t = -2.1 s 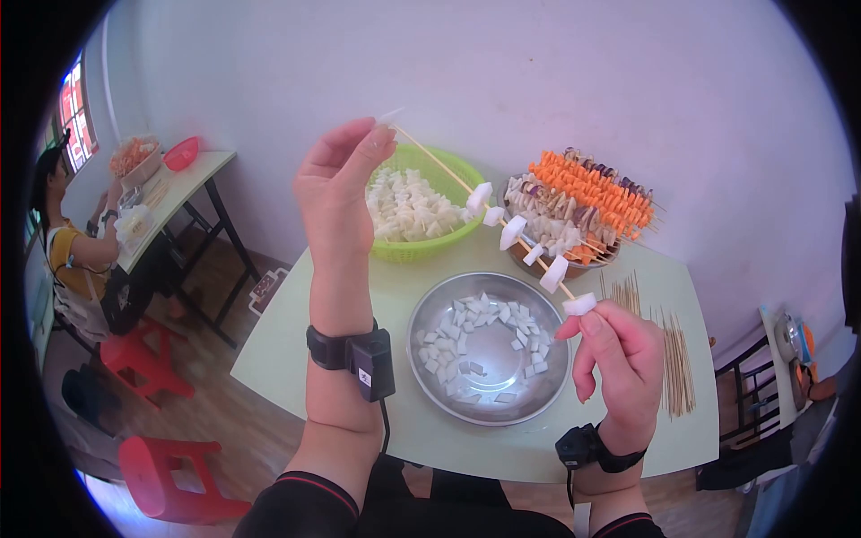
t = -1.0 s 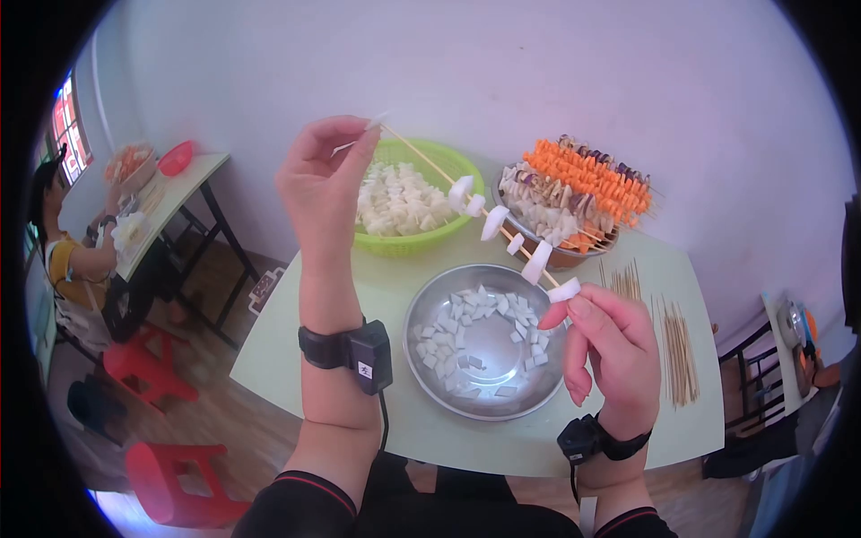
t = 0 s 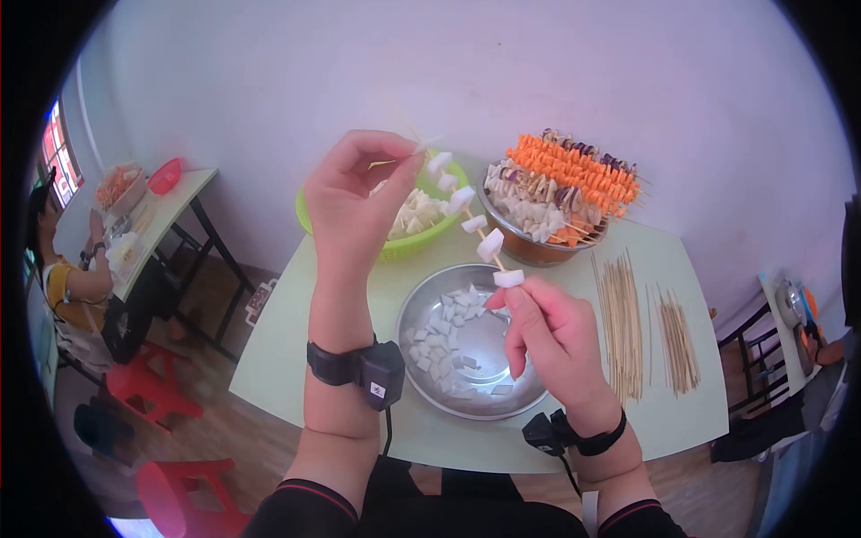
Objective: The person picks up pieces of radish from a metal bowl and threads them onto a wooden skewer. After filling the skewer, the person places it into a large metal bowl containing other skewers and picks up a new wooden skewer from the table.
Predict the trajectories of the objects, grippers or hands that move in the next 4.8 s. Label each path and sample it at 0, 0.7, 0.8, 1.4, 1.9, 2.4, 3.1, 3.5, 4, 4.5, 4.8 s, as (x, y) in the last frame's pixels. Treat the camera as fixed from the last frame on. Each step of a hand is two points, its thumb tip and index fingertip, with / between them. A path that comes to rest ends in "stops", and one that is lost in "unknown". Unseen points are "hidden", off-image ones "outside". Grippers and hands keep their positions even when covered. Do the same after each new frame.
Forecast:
wooden skewer with radish pieces: (465, 210) hidden hidden hidden hidden hidden (461, 209) (445, 217) hidden hidden hidden
thin white radish slice: (428, 144) hidden hidden hidden hidden hidden (419, 175) (407, 186) hidden hidden hidden
white radish wedge: hidden hidden hidden hidden hidden (516, 328) (351, 142) (335, 140) (340, 142) stops
left hand: (415, 160)/(406, 150) (511, 316)/(524, 300) (516, 334)/(527, 318) (515, 329)/(524, 324) (516, 328)/(522, 327) (513, 320)/(516, 314) (350, 160)/(345, 149) (334, 159)/(328, 146) stops
right hand: (517, 296)/(497, 314) (653, 256)/(622, 261) (663, 259)/(633, 264) (670, 271)/(641, 273) (664, 268)/(637, 273) (650, 265)/(624, 270) (557, 291)/(535, 310) (547, 294)/(524, 315) unknown

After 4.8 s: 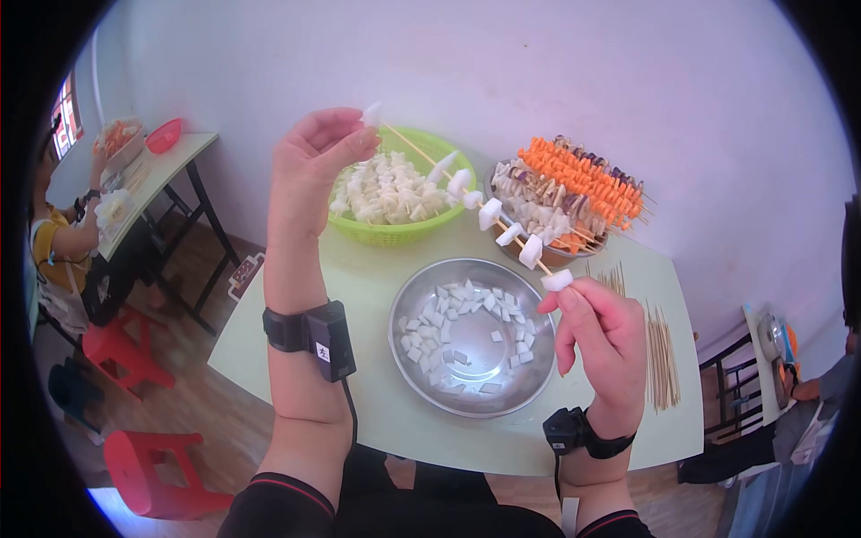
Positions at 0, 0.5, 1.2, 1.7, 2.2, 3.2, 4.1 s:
wooden skewer with radish pieces: hidden (478, 205) (465, 201) (455, 199) (466, 203) (474, 203) (478, 204)
thin white radish slice: hidden (440, 169) (432, 167) (422, 158) (439, 153) (447, 160) (453, 165)
white radish wedge: (371, 114) (370, 113) (367, 116) (361, 113) (412, 123) (433, 126) (431, 126)
left hand: (364, 129)/(360, 116) (363, 130)/(359, 119) (362, 133)/(356, 122) (358, 130)/(351, 121) (406, 142)/(400, 129) (426, 144)/(419, 130) (426, 144)/(419, 133)

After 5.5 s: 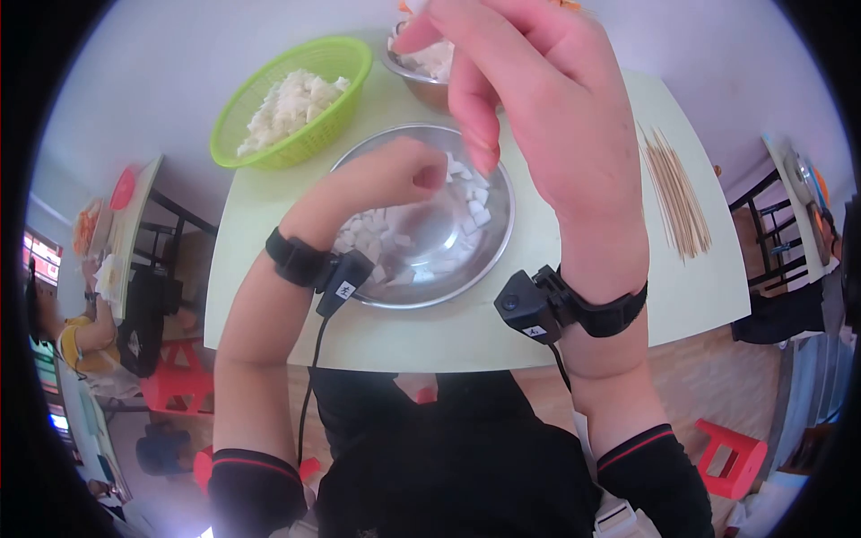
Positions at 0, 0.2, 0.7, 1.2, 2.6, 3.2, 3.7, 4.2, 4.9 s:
wooden skewer with radish pieces: hidden outside (245, 76) (234, 89) (217, 103) (229, 105) (244, 98) (246, 87) hidden
white radish wedge: hidden (351, 54) (190, 67) (187, 83) (175, 89) (184, 81) (195, 69) (197, 70) hidden
small white radish piece: hidden hidden (190, 65) (177, 79) (168, 81) (184, 72) (205, 64) (204, 64) hidden
left hand: (425, 197)/(424, 191) (345, 60)/(346, 45) (191, 75)/(192, 66) (173, 89)/(174, 82) (169, 89)/(164, 82) (182, 81)/(179, 72) (202, 72)/(199, 65) (201, 72)/(199, 66) (394, 156)/(398, 140)
right hand: (454, 9)/(427, 61) (423, 21)/(392, 67) (339, 110)/(337, 145) (332, 116)/(330, 153) (310, 138)/(301, 183) (302, 159)/(302, 187) (307, 153)/(308, 175) (334, 115)/(314, 157) outside/(462, 12)

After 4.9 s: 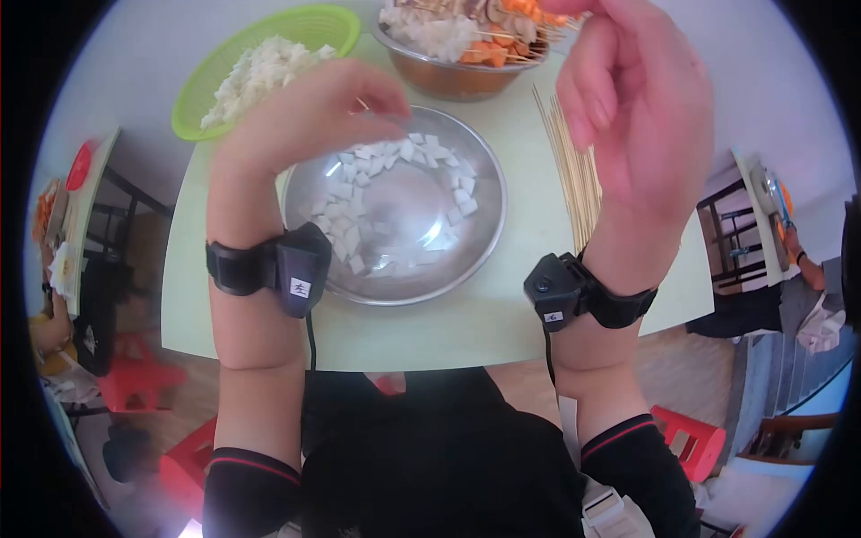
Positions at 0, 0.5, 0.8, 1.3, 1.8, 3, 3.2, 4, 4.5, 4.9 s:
wooden skewer with radish pieces: hidden hidden hidden (403, 299) (375, 298) (338, 330) (328, 332) (318, 326) (340, 303) (371, 312)
small white radish piece: hidden hidden hidden hidden hidden (260, 267) (253, 275) (248, 266) (273, 249) (383, 211)
white radish cube: hidden hidden (460, 200) (300, 259) (266, 243) (205, 248) (204, 251) (233, 260) (251, 250) (296, 238)
left hand: (392, 134)/(396, 116) (452, 216)/(463, 204) (441, 210)/(450, 194) (296, 275)/(294, 238) (267, 260)/(253, 231) (206, 269)/(191, 257) (208, 271)/(191, 262) (234, 281)/(219, 270) (249, 272)/(238, 256) (290, 256)/(280, 242)
right hand: outside (736, 22)/(680, 23) (708, 35)/(633, 26) (487, 394)/(457, 395) (466, 384)/(445, 389) (440, 416)/(422, 418) (437, 415)/(413, 433) (422, 408)/(396, 425) (425, 387)/(413, 369) (456, 390)/(431, 402)

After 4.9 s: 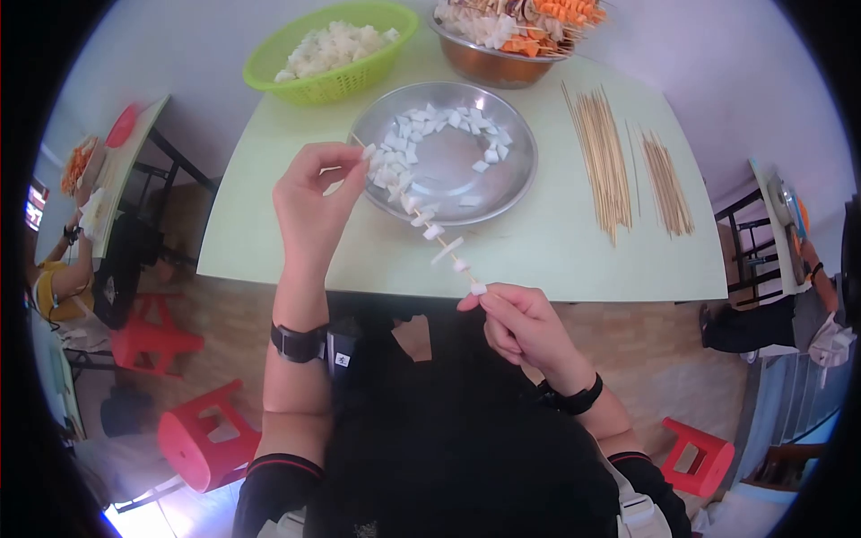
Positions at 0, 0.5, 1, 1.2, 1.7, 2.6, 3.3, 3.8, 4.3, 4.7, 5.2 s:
wooden skewer with radish pieces: (422, 219) (583, 183) (555, 189) (546, 189) (528, 188) (453, 213) (452, 216) (448, 217) (447, 221) (446, 219) (429, 223)
small white radish piece: (442, 139) (567, 122) (530, 132) hidden hidden hidden hidden hidden hidden hidden hidden
white radish cube: (369, 152) (561, 112) (523, 121) hidden hidden hidden hidden hidden hidden hidden hidden
flat white radish piece: hidden hidden hidden hidden (454, 173) (385, 134) (380, 138) (373, 140) (375, 143) (376, 146) (370, 148)
left hand: (361, 166)/(355, 153) (460, 203)/(467, 191) (456, 205)/(458, 198) (466, 202)/(467, 191) (448, 181)/(451, 170) (380, 150)/(376, 137) (376, 153)/(371, 140) (368, 154)/(364, 142) (370, 156)/(364, 141) (368, 158)/(364, 146) (364, 162)/(360, 149)
right hand: (489, 297)/(464, 312) (604, 270)/(577, 270) (587, 275)/(561, 277) unknown

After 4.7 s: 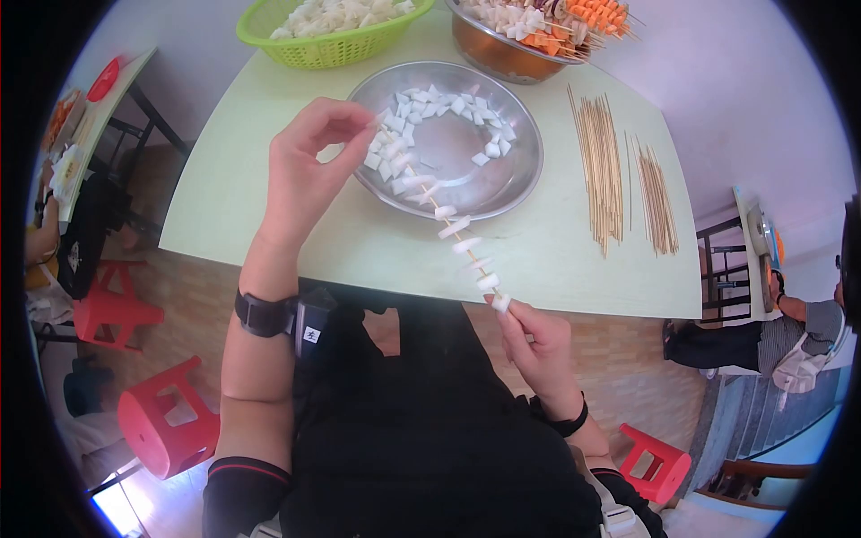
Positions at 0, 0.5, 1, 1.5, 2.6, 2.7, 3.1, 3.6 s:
wooden skewer with radish pieces: (443, 213) (426, 215) (417, 217) (410, 220) (434, 202) (448, 201) (479, 193) (446, 56)
flat white radish piece: (379, 121) (373, 123) (372, 128) (366, 136) hidden hidden hidden hidden
left hand: (368, 134)/(366, 120) (364, 138)/(361, 122) (363, 142)/(356, 129) (358, 148)/(351, 132) (363, 143)/(364, 128) (358, 141)/(362, 127) (350, 135)/(351, 118) (313, 15)/(315, 2)
right hand: (503, 311)/(490, 298) (491, 320)/(465, 331) (491, 322)/(464, 337) (480, 321)/(454, 336) (490, 301)/(465, 311) (503, 295)/(475, 308) (533, 287)/(496, 295) (529, 173)/(486, 190)

